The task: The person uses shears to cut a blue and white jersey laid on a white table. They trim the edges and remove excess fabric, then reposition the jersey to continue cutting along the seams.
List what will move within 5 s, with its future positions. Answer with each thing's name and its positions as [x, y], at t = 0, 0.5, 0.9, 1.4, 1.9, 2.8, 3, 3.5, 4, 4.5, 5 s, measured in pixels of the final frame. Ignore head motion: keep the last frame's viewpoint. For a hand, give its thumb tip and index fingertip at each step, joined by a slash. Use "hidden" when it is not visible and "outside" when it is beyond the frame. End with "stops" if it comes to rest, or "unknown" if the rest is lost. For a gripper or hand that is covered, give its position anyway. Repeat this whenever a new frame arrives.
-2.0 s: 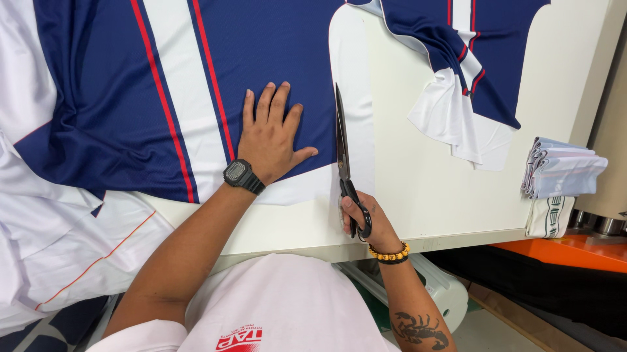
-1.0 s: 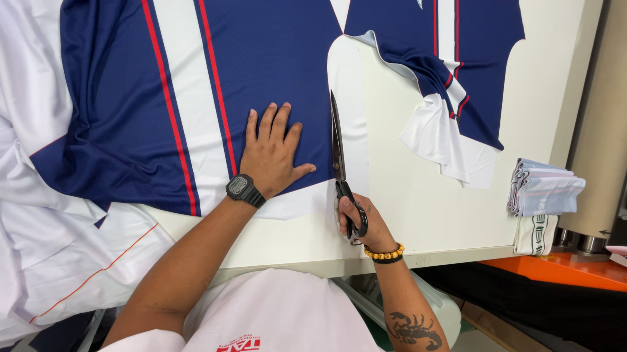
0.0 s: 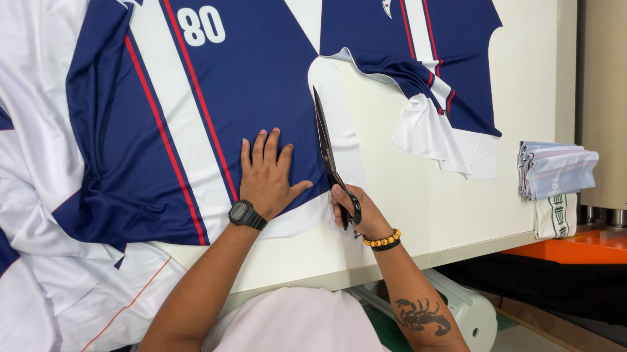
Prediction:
black tailor's shears: [329, 162] [329, 161] [326, 161] [323, 154] [319, 155] [308, 143] [307, 142] [303, 138] [298, 137] [291, 128] [283, 116]
left hand: [310, 185]/[288, 146] [309, 186]/[289, 147] [309, 184]/[288, 144] [309, 185]/[288, 144] [300, 139]/[288, 113] [263, 103]/[258, 83] [264, 102]/[258, 83] [263, 102]/[259, 82] [262, 101]/[258, 80] [259, 100]/[255, 77] [255, 97]/[251, 74]
right hand: [334, 184]/[335, 205] [333, 182]/[335, 203] [332, 180]/[333, 203] [327, 173]/[327, 195] [321, 171]/[318, 195] [312, 161]/[305, 184] [310, 160]/[305, 183] [304, 158]/[301, 183] [294, 156]/[292, 182] [290, 145]/[282, 171] [278, 129]/[270, 158]

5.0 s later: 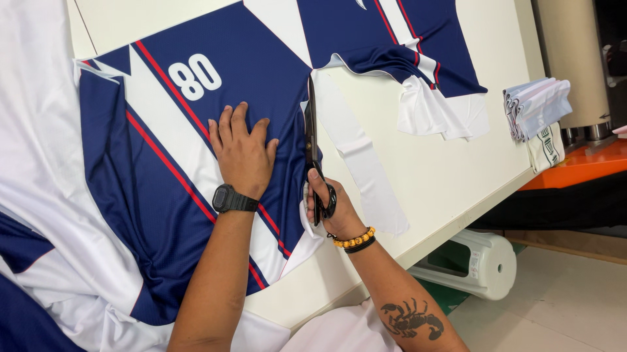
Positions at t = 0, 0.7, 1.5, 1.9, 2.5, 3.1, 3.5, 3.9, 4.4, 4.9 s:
black tailor's shears: [312, 154] [305, 152] [299, 148] [297, 142] [297, 141] [297, 141] [297, 141] [297, 142] [298, 142] [316, 175]
right hand: [314, 168]/[311, 195] [302, 167]/[301, 195] [298, 163]/[295, 192] [297, 155]/[292, 185] [295, 152]/[291, 183] [293, 154]/[291, 183] [292, 153]/[291, 183] [292, 153]/[291, 182] [291, 153]/[291, 181] [330, 190]/[311, 212]

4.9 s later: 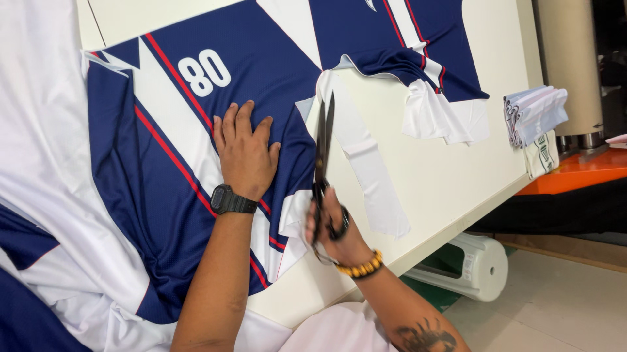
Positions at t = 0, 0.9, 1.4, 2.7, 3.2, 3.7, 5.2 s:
black tailor's shears: [320, 174] [414, 225] [341, 185] [321, 156] [324, 158] [326, 157] [325, 153]
white fabric strip: [361, 150] [363, 148] [374, 119] [370, 109] [373, 108] stops
left hand: [277, 143]/[269, 118] [355, 128]/[355, 125] [378, 115]/[377, 109] [378, 129]/[381, 123] [376, 130]/[379, 123] [376, 132]/[376, 131] [377, 132]/[378, 131]
right hand: [334, 189]/[314, 211] [438, 254]/[411, 252] [348, 209]/[338, 220] [318, 180]/[312, 174] [317, 180]/[313, 178] [325, 168]/[316, 174] [328, 165]/[313, 174]

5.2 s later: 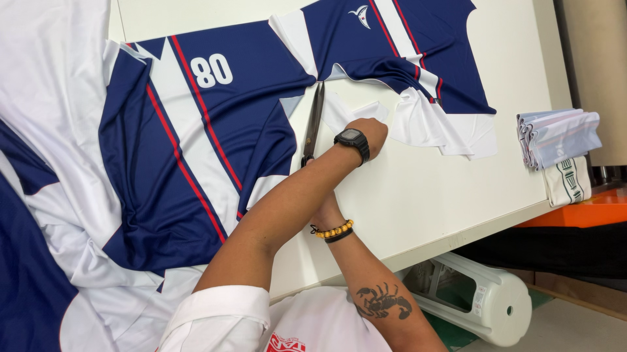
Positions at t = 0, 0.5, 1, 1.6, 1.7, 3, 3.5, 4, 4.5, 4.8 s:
black tailor's shears: [309, 154] [372, 218] [369, 119] [403, 143] [409, 154] [362, 197] [358, 190] stops
navy jersey panel with number 80: [198, 153] [198, 153] [186, 177] [186, 177] [189, 186] [237, 209] [241, 216] stops
navy jersey panel with white logo: [411, 60] [411, 60] [384, 81] [394, 76] [397, 83] [402, 112] stops
white fabric strip: [362, 114] [345, 248] hidden hidden hidden hidden hidden hidden hidden hidden
left hand: [369, 140]/[372, 140] [290, 274]/[296, 268] [263, 245]/[244, 228] [241, 184]/[209, 162] [241, 186]/[207, 167] [313, 161]/[290, 133] stops
right hand: [310, 165]/[295, 172] [378, 241]/[384, 244] [378, 147]/[392, 129] [412, 178]/[428, 155] [416, 183]/[434, 160] [372, 223]/[372, 231] [371, 215]/[368, 223] [368, 215]/[369, 224] stops

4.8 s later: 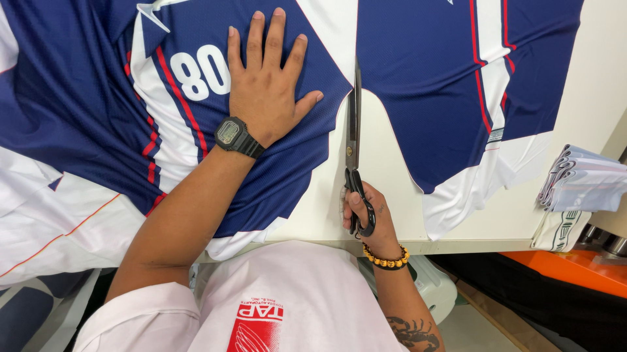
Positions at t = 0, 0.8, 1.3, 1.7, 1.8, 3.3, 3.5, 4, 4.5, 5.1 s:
black tailor's shears: [352, 156] [354, 134] [354, 127] [357, 110] [357, 109] [356, 80] [358, 73] [359, 62] [365, 80] [419, 35]
left hand: [320, 93]/[301, 36] [319, 96]/[300, 39] [319, 96]/[300, 39] [319, 97]/[301, 38] [320, 96]/[300, 38] [317, 97]/[299, 38] [318, 97]/[299, 38] [318, 97]/[300, 37] [312, 86]/[288, 26] [305, 75]/[287, 10]
right hand: [354, 191]/[346, 201] [358, 168]/[346, 182] [359, 162]/[345, 177] [365, 144]/[349, 160] [365, 142]/[350, 161] [359, 114]/[354, 137] [373, 106]/[354, 129] [368, 92]/[355, 117] [387, 108]/[367, 131] [452, 57]/[433, 80]

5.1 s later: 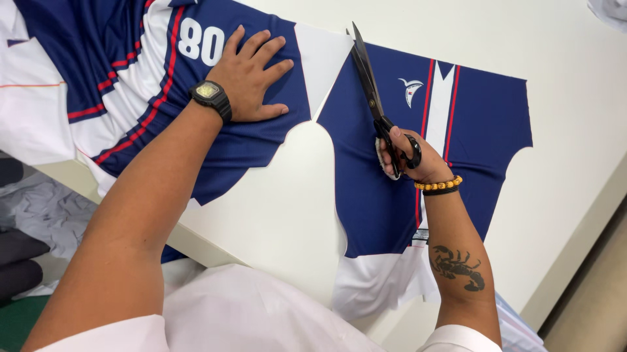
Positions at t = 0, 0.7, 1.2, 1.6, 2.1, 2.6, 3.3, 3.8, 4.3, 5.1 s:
black tailor's shears: [375, 108] [386, 107] [390, 107] [397, 105] [395, 106] [393, 105] [390, 107] [400, 119] [357, 202] [349, 205]
navy jersey panel with number 80: [171, 90] [171, 90] [171, 90] [171, 90] [171, 90] [171, 90] [171, 90] [171, 90] [190, 115] [217, 158]
navy jersey panel with white logo: [424, 161] [432, 159] [433, 158] [437, 158] [433, 164] stops
left hand: [286, 110]/[288, 62] [289, 113]/[290, 67] [290, 111]/[291, 66] [290, 110]/[293, 64] [290, 111]/[293, 66] [291, 110]/[293, 65] [291, 112]/[292, 68] [291, 113]/[291, 68] [304, 135]/[292, 97] [313, 160]/[300, 127]
right hand: [395, 126]/[382, 149] [407, 129]/[395, 148] [411, 128]/[401, 146] [421, 125]/[412, 145] [418, 127]/[409, 146] [420, 125]/[408, 145] [415, 125]/[403, 147] [429, 146]/[410, 161] [370, 236]/[366, 243] [356, 237]/[356, 245]

